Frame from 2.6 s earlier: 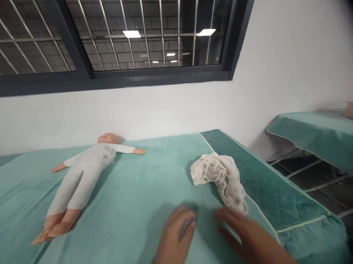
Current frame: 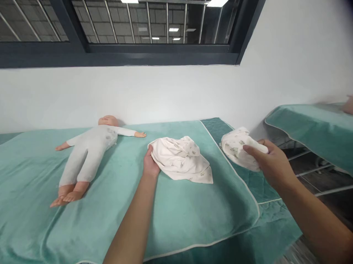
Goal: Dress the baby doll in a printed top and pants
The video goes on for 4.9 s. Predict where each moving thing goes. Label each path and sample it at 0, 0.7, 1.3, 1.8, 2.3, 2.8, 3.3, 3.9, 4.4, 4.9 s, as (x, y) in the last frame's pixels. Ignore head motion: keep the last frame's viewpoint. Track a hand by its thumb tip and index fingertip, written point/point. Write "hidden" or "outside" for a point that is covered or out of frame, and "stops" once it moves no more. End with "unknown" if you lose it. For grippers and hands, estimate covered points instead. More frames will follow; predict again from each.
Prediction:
printed baby top: (181, 158) (165, 178) (164, 150) (165, 162) (165, 164) (166, 157) (168, 156) (167, 155) stops
printed baby pants: (242, 148) (231, 167) stops
left hand: (153, 144)/(160, 141) (173, 146)/(173, 149) (121, 137)/(128, 132) (141, 141)/(139, 137) (158, 151)/(152, 145) (158, 146)/(151, 138) (159, 143)/(155, 139) (164, 155)/(159, 148) (164, 158)/(160, 151) (163, 157)/(161, 152)
right hand: (242, 148)/(248, 152) (173, 145)/(163, 132) (208, 129)/(197, 128) (195, 137)/(188, 133) (171, 150)/(175, 142) (173, 144)/(177, 134) (175, 140)/(178, 137) (170, 157)/(173, 148) (194, 153)/(194, 149) (216, 136)/(215, 131)

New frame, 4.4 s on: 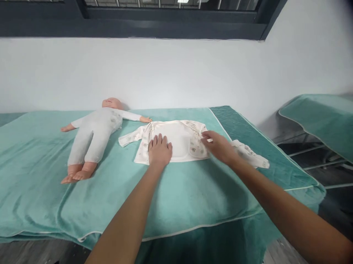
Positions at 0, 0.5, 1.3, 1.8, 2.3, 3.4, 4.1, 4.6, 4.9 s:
left hand: (170, 144)/(166, 137) (169, 143)/(166, 137) (169, 143)/(167, 140) (195, 147)/(195, 148) (199, 148)/(200, 148) (184, 151)/(187, 149) (147, 161)/(148, 156) (152, 156)/(154, 155) (161, 150)/(164, 150)
right hand: (203, 140)/(202, 136) (226, 124)/(226, 118) (192, 130)/(192, 131) (195, 117)/(197, 123) (195, 119)/(194, 123) (186, 136)/(184, 129) (152, 131)/(153, 132) (160, 125)/(160, 126) (165, 128)/(166, 126)

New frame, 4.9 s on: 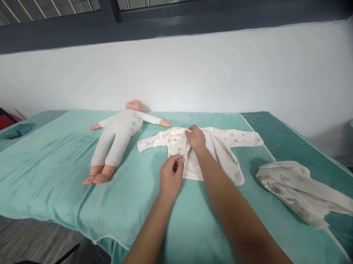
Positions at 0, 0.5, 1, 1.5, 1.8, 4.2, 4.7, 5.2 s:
baby doll: (121, 126) (121, 126) (121, 126) (121, 126) (121, 126) (121, 131) (170, 126) (203, 145)
printed baby top: (203, 153) (199, 153) (197, 155) (198, 154) (196, 158) stops
left hand: (183, 162)/(185, 162) (159, 163)/(159, 162) (145, 145)/(137, 141) (137, 144)/(139, 137) (154, 143)/(157, 138) (110, 124)/(118, 130) (158, 121)/(160, 120) (195, 142)/(192, 141)
right hand: (187, 134)/(188, 131) (178, 128)/(177, 127) (172, 138)/(170, 134) (174, 139)/(172, 135) (169, 139)/(170, 131) (128, 110)/(137, 110) (168, 94)/(182, 90) (201, 115)/(206, 111)

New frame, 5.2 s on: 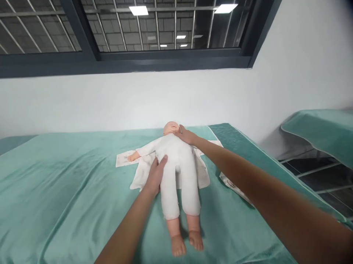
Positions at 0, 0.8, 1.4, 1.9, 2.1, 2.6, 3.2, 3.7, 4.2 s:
baby doll: (178, 157) (178, 163) (179, 163) (177, 161) (177, 161) (182, 158) (170, 159) (174, 157) (174, 159)
printed baby top: (172, 166) (161, 172) (161, 170) (159, 172) (159, 170) (160, 169) (170, 162) (165, 163) (184, 162)
left hand: (167, 156)/(168, 155) (152, 158)/(152, 153) (138, 154)/(136, 153) (148, 154)/(147, 155) (139, 151)/(140, 153) (147, 152)/(147, 156) (160, 135)/(158, 140) (166, 140)/(167, 141) (189, 139)/(192, 132)
right hand: (173, 133)/(179, 128) (146, 147)/(148, 143) (143, 153)/(151, 151) (147, 154)/(152, 152) (155, 140)/(156, 139) (192, 139)/(195, 142) (179, 145)/(179, 141) (179, 145)/(182, 143) (179, 148)/(183, 147)

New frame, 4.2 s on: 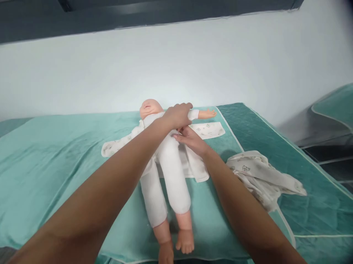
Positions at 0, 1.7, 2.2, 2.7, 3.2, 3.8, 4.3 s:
baby doll: (166, 149) (160, 153) stops
printed baby top: (179, 153) (163, 146) (154, 147) (156, 144) (158, 146) (163, 144) (163, 144)
left hand: (187, 124)/(192, 115) (154, 118)/(158, 115) (149, 121)/(154, 121) (137, 149)/(136, 151) (122, 159)/(120, 148) (103, 160)/(109, 151) (107, 158)/(102, 147)
right hand: (172, 135)/(179, 133) (169, 138)/(167, 130) (163, 154)/(165, 157) (167, 148)/(176, 155) (186, 139)/(188, 149) (199, 135)/(204, 127) (208, 134)/(214, 126)

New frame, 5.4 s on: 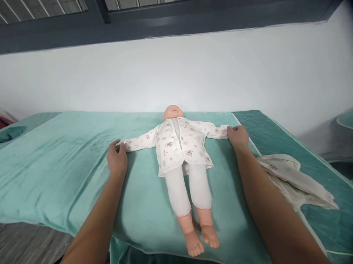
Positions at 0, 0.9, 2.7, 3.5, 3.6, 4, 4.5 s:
right hand: (229, 127)/(232, 129) (231, 126)/(232, 125) (233, 124)/(234, 120) (179, 121)/(183, 122) (182, 121)/(182, 122) (180, 117)/(179, 120) (179, 118)/(177, 122)

